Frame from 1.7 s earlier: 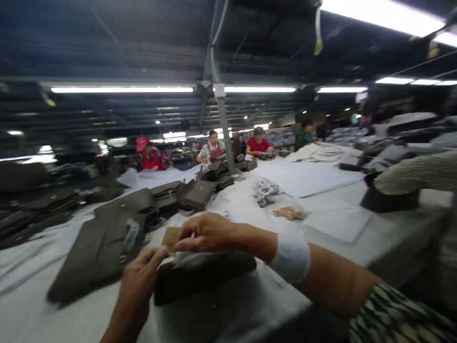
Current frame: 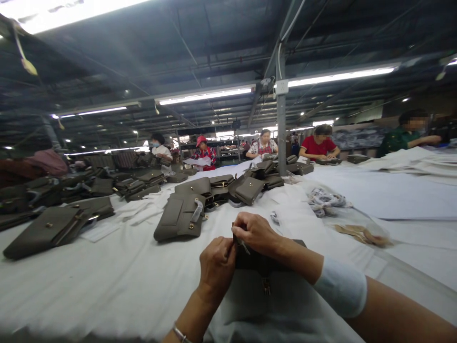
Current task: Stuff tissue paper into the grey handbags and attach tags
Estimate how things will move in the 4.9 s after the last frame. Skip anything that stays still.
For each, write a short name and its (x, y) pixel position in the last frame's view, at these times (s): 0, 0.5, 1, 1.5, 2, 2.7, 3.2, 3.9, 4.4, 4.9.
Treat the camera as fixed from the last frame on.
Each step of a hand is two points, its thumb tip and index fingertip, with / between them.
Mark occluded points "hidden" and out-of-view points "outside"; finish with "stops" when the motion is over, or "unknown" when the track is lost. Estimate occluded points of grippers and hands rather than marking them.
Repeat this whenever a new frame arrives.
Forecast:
grey handbag with white tissue: (263, 276) (265, 278) (265, 283) (264, 274) (262, 275) (265, 274) (267, 273) (274, 271) (251, 275) (252, 282)
brown paper tag with string: hidden hidden hidden hidden (209, 246) (209, 226) (243, 229) (238, 232) (256, 255) (249, 264)
left hand: (232, 242)/(235, 248) (236, 245)/(237, 256) (235, 246)/(237, 253) (231, 247)/(237, 246) (207, 244)/(207, 252) (206, 223)/(202, 231) (242, 224)/(236, 230) (237, 228)/(235, 235) unknown
right hand: (235, 228)/(236, 230) (239, 231)/(237, 233) (238, 238)/(240, 242) (242, 225)/(245, 232) (236, 236)/(234, 241) (237, 257)/(234, 244) (252, 225)/(236, 219) (245, 236)/(243, 239) (267, 254)/(261, 260) (258, 262)/(257, 271)

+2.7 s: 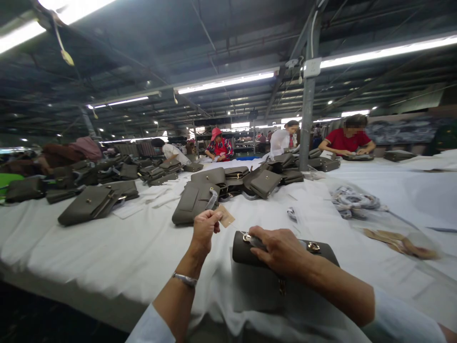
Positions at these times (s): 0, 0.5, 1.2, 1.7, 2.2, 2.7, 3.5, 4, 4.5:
grey handbag with white tissue: (283, 272) (286, 272) (294, 271) (267, 271) (267, 277) (294, 272) (289, 253) (282, 259) (281, 257)
brown paper tag with string: (225, 216) (260, 224) (254, 225) (274, 252) (266, 260) hidden hidden hidden hidden
left hand: (223, 213)/(218, 221) (259, 218)/(253, 223) (254, 221)/(251, 228) unknown
right hand: (254, 250)/(250, 237) (271, 221)/(253, 212) (263, 231)/(260, 234) (287, 252)/(280, 257) (277, 259)/(275, 269) (268, 239)/(267, 249) (302, 253)/(309, 230) (303, 283)/(318, 239) unknown

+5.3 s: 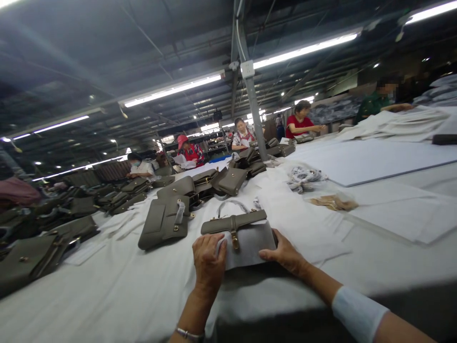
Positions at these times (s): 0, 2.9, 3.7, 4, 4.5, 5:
grey handbag with wrapped handle: (165, 221) (165, 221) (165, 221) (165, 221) (160, 224) (196, 214)
right hand: (261, 253)/(263, 232) (351, 207)/(343, 201) (300, 266)/(288, 248) (298, 254)/(288, 244) (300, 247)/(291, 239) (289, 241)/(282, 233)

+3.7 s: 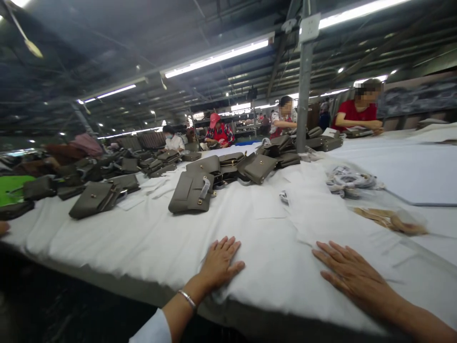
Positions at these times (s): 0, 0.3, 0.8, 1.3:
grey handbag with wrapped handle: (192, 192) (192, 192) (186, 194) (220, 194)
left hand: (244, 265)/(241, 244) (223, 234)/(222, 225) (206, 192)/(201, 189) (231, 179)/(231, 181)
right hand: (324, 274)/(313, 251) (324, 261)/(313, 247) (329, 256)/(318, 244) (317, 246)/(310, 235)

